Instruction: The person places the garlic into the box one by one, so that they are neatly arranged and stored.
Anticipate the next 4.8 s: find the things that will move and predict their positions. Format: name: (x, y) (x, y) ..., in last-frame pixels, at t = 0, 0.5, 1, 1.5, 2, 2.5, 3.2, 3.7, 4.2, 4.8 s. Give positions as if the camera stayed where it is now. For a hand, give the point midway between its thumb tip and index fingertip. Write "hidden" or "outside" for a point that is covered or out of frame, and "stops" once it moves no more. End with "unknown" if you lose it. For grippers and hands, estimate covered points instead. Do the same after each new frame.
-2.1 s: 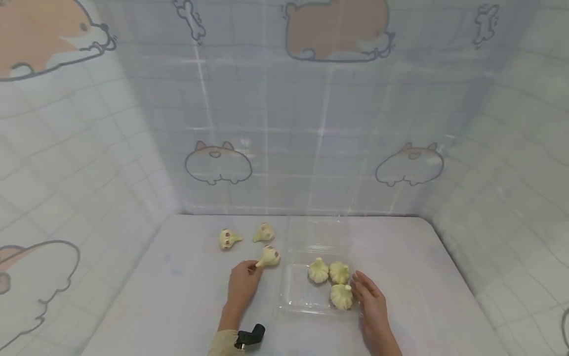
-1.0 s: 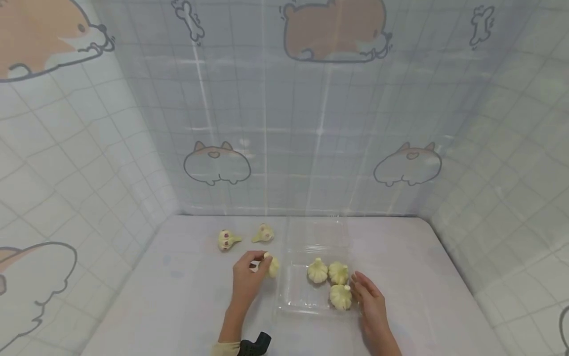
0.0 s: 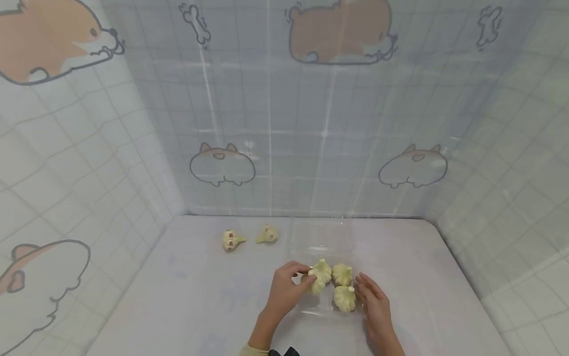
garlic bulb: (317, 282) (323, 289) (326, 294) (325, 295) (324, 297) (324, 298) (323, 298) (318, 298) stops
left hand: (307, 277) (315, 282) (319, 285) (319, 286) (319, 287) (319, 289) (319, 288) (318, 285) (300, 269) (253, 248)

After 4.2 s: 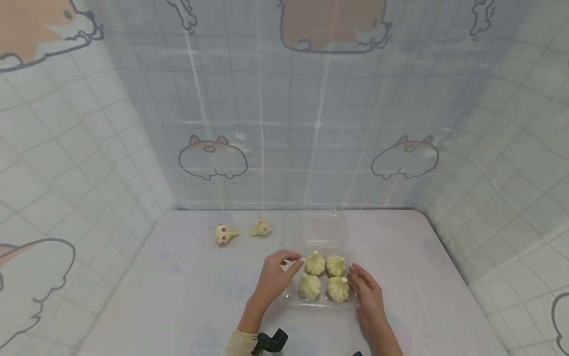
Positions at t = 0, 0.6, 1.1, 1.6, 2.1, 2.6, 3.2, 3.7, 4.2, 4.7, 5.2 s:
garlic bulb: (225, 234) (225, 234) (225, 234) (225, 234) (226, 231) (226, 232) (226, 236) (236, 236) (263, 244) (283, 248) (292, 255)
left hand: (295, 262) (246, 242) (225, 230) (221, 226) (224, 230) (222, 231) (221, 230) (229, 228) (255, 237) (275, 244) (285, 251)

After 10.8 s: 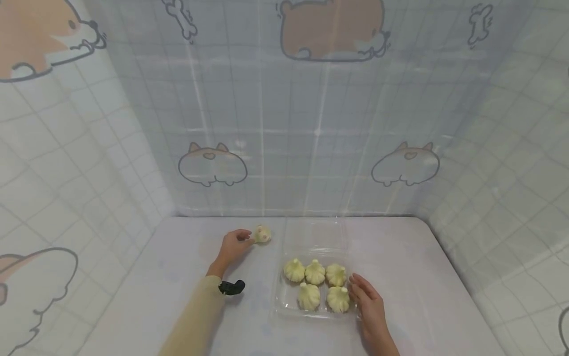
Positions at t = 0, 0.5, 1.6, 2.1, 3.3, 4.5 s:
garlic bulb: (261, 234) (262, 235) (265, 246) (261, 252) (262, 248) (289, 285)
left hand: (243, 239) (244, 243) (244, 247) (247, 246) (249, 243) (279, 279)

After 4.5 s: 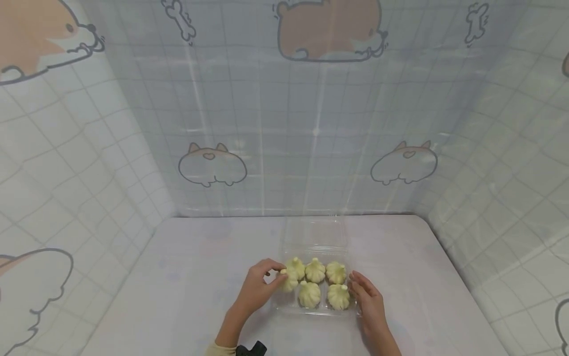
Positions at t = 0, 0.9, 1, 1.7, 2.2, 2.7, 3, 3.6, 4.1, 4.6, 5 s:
garlic bulb: (288, 281) (293, 289) stops
left hand: (278, 275) (285, 284) (285, 284) (285, 288) (286, 289) (286, 290) (287, 288) (274, 251) (271, 228) (270, 234) (273, 235)
right hand: (347, 279) (347, 280) (348, 279) (347, 280) (347, 279) (347, 280) (347, 279) (361, 244) (351, 232) (343, 236) (342, 234)

